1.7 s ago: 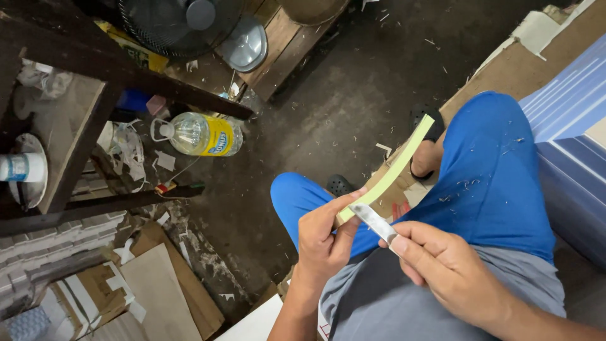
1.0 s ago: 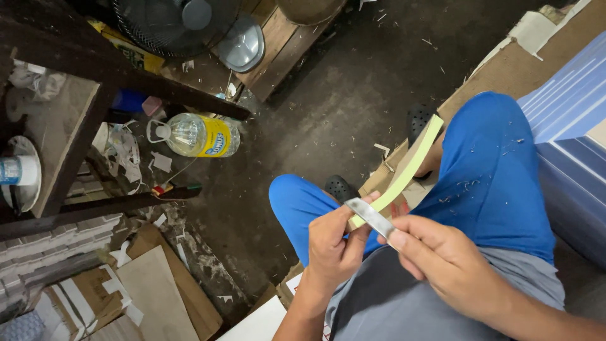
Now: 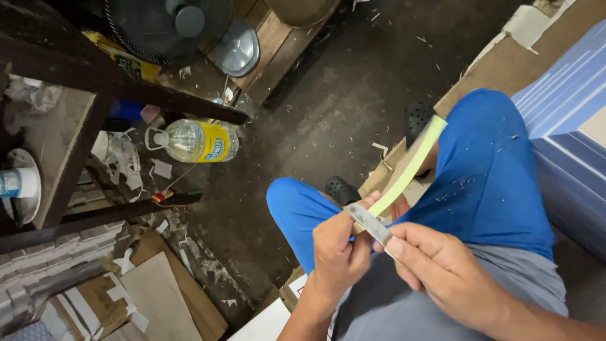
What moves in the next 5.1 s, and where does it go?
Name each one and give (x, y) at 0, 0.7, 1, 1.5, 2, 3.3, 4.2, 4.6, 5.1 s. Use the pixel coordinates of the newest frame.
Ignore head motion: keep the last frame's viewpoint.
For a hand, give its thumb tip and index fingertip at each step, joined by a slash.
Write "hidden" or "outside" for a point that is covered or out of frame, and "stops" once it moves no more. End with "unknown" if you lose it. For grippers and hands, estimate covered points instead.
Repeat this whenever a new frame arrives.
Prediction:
white-handled knife: (375, 228) (381, 233) (380, 232) (415, 205) (397, 218) (387, 229) (388, 243) (385, 242) (404, 208)
brown-covered paper pad with green edge: (405, 176) (380, 157) (385, 160) (382, 165) (419, 183) (415, 180) (383, 163) (391, 163) (391, 175)
left hand: (363, 223)/(370, 196) (357, 217)/(351, 185) (368, 212)/(350, 185) (370, 202)/(360, 179) (381, 216)/(377, 199) (375, 224)/(381, 199) (362, 206)/(353, 179) (373, 211)/(362, 182) (376, 219)/(368, 183)
right hand: (395, 243)/(380, 248) (400, 247)/(383, 251) (393, 250)/(376, 248) (424, 229)/(406, 227) (416, 228)/(401, 239) (411, 241)/(401, 252) (399, 256)/(380, 257) (392, 256)/(377, 261) (390, 240)/(398, 209)

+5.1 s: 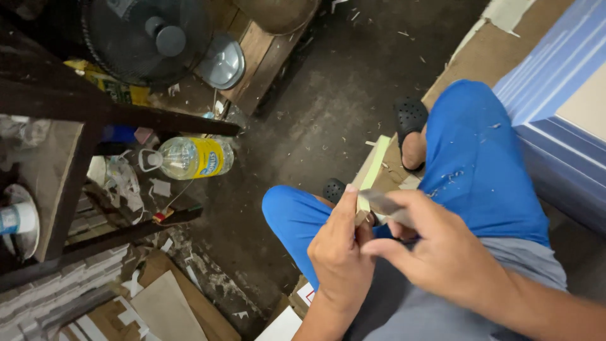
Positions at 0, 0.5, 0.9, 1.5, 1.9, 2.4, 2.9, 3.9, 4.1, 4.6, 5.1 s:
white-handled knife: (386, 207) (399, 150) (382, 212) (372, 236) (376, 234) (357, 224) (358, 223) (359, 221) (358, 219) stops
brown-covered paper pad with green edge: (371, 175) (373, 179) (353, 170) (358, 164) (357, 164) (360, 164) (362, 162) (364, 162) (363, 162) (364, 163) (370, 165)
left hand: (362, 219)/(348, 185) (361, 212)/(350, 188) (352, 203)/(337, 178) (347, 203)/(333, 183) (346, 206)/(332, 182) (351, 209)/(332, 179) (351, 206)/(333, 181) (351, 206)/(336, 181) (351, 206)/(335, 180) (349, 207)/(335, 180) (358, 208)/(340, 184)
right hand: (376, 239)/(382, 208) (390, 174)/(397, 188) (392, 221)/(370, 224) (382, 247)/(363, 254) (385, 251)/(372, 245) (401, 265)/(383, 227) (401, 270)/(381, 226) (401, 268)/(383, 226) (401, 268)/(382, 224) (400, 267)/(381, 225) (396, 264)/(377, 220)

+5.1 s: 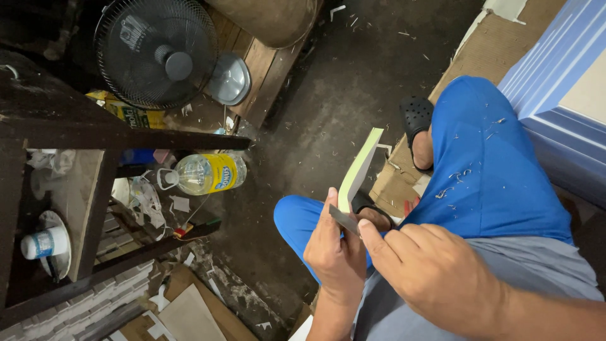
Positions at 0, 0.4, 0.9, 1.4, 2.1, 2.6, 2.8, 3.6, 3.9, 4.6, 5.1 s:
white-handled knife: (347, 222) (350, 218) (355, 200) (450, 173) (377, 197) (375, 187) (388, 202) (376, 172) (358, 197) (351, 206) (352, 197)
brown-covered paper pad with green edge: (357, 170) (366, 171) (367, 171) (355, 217) (322, 179) (313, 183) (324, 187) (353, 188) (361, 177) (370, 180) (374, 175)
left hand: (352, 214)/(330, 192) (354, 216)/(335, 190) (354, 216)/(338, 194) (336, 216)/(315, 190) (279, 178)/(277, 171) (273, 184)/(267, 178) (282, 186)/(280, 178) (335, 209)/(333, 201) (333, 210)/(330, 199) (344, 213)/(339, 199) (347, 214)/(341, 201)
right hand: (391, 265)/(367, 223) (393, 263)/(370, 220) (398, 236)/(380, 203) (448, 191)/(438, 184) (349, 210)/(361, 198) (354, 199)/(364, 190) (366, 205)/(361, 176) (380, 195)/(372, 189) (371, 206)/(362, 221) (362, 209)/(364, 238) (364, 202)/(365, 229)

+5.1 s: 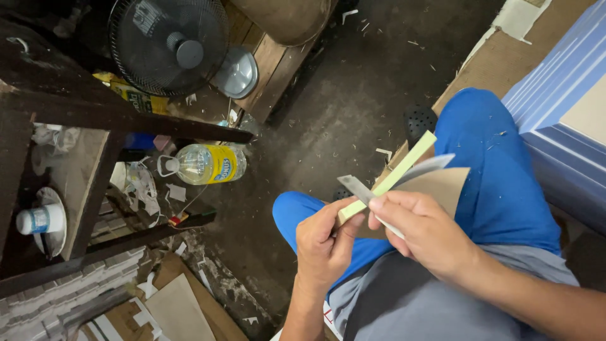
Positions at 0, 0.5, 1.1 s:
right hand: (379, 204)/(375, 230) (377, 216)/(377, 244) (383, 218)/(382, 247)

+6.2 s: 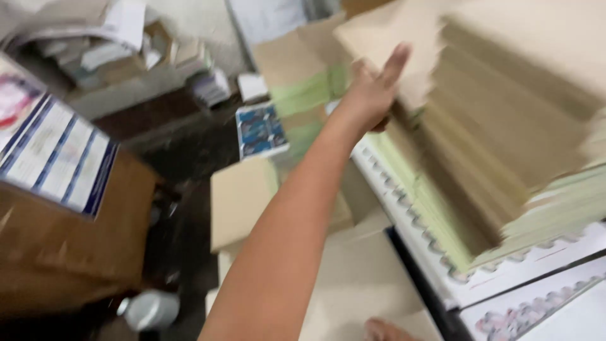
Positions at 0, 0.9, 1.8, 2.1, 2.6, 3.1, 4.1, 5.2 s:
white-handled knife: hidden (398, 339) outside outside outside outside outside outside
brown-covered paper pad with green edge: (243, 197) (252, 188) outside outside outside outside outside outside
left hand: (408, 50)/(373, 67) (262, 229)/(261, 207) outside outside unknown

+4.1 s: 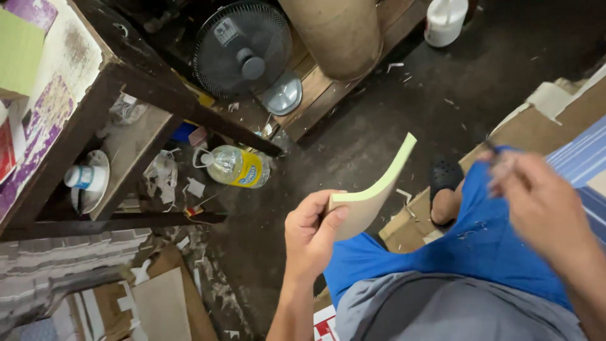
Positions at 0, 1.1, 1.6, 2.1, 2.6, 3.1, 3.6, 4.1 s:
white-handled knife: (493, 151) (387, 216) (390, 236) (394, 236) (402, 237) (391, 229) (393, 219) (397, 218)
brown-covered paper pad with green edge: (371, 197) (415, 208) (414, 204) (419, 205) (408, 190) (408, 200) (403, 197) (393, 198)
left hand: (343, 210)/(343, 197) (376, 229)/(372, 214) (374, 225)/(371, 211) (373, 224)/(377, 209) (375, 218)/(375, 197) (377, 224)/(380, 206) (385, 225)/(385, 203) (388, 230)/(390, 206)
right hand: (496, 168)/(491, 161) (404, 224)/(392, 243) (410, 247)/(395, 264) (415, 247)/(399, 263) (420, 250)/(403, 264) (407, 242)/(390, 256) (402, 234)/(384, 245) (411, 233)/(393, 243)

